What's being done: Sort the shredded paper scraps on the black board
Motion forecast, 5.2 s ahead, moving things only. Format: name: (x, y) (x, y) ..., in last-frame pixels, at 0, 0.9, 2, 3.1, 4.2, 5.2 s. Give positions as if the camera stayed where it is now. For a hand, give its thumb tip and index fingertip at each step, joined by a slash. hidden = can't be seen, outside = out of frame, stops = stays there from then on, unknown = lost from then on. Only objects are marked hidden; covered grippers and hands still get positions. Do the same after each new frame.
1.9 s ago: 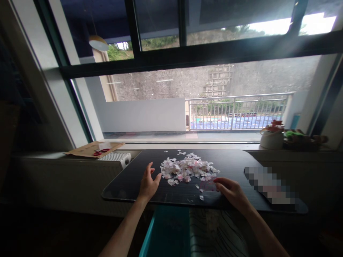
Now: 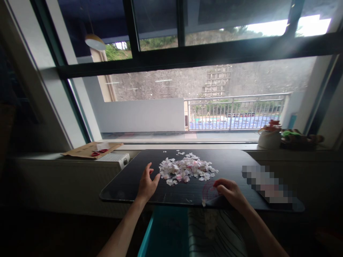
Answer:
clear pink protractor: (211, 192) (211, 179) (203, 189) (210, 174) (209, 183) (212, 188)
right hand: (218, 187)/(213, 188) (216, 180)/(213, 177) (209, 190)/(207, 189) (216, 179)/(214, 178) (216, 181)/(213, 181) (218, 181)/(217, 187)

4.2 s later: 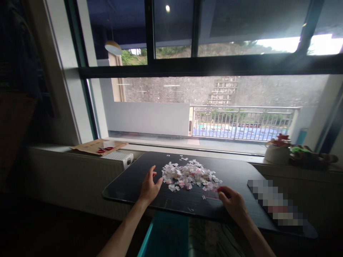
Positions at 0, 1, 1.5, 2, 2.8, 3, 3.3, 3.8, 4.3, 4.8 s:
clear pink protractor: (213, 193) (215, 198) (216, 203) (223, 185) (214, 189) (218, 189) (217, 190) (211, 189) (207, 190) (199, 204)
right hand: (220, 191)/(216, 192) (222, 192)/(220, 198) (222, 195)/(221, 202) (229, 185)/(225, 188) (222, 187)/(218, 188) (223, 186)/(220, 187) (223, 187)/(219, 188) (218, 189)/(214, 187) (214, 191)/(210, 190) (207, 202)/(204, 203)

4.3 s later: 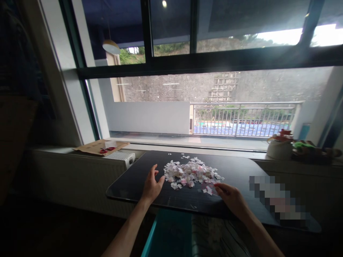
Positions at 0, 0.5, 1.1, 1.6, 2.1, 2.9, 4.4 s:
clear pink protractor: (209, 188) (201, 202) (197, 205) (219, 189) (220, 189) (220, 191) (221, 197)
small bunch of paper scraps: (208, 191) (207, 191) (207, 191) (207, 191) (207, 191) (207, 191) (211, 207)
right hand: (216, 188)/(212, 187) (210, 199)/(206, 200) (205, 205)/(202, 207) (228, 189)/(225, 190) (228, 188)/(224, 189) (228, 190)/(223, 191) (228, 193)/(227, 199)

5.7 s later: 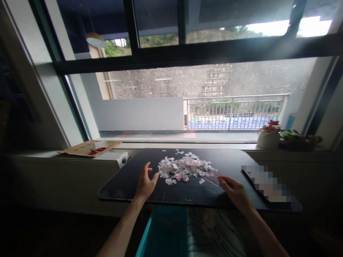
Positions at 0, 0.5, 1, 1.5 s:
clear pink protractor: (213, 179) (211, 186) (214, 193) (214, 194)
right hand: (220, 180)/(216, 180) (218, 184)/(215, 187) (221, 186)/(220, 193) (221, 187)/(220, 193)

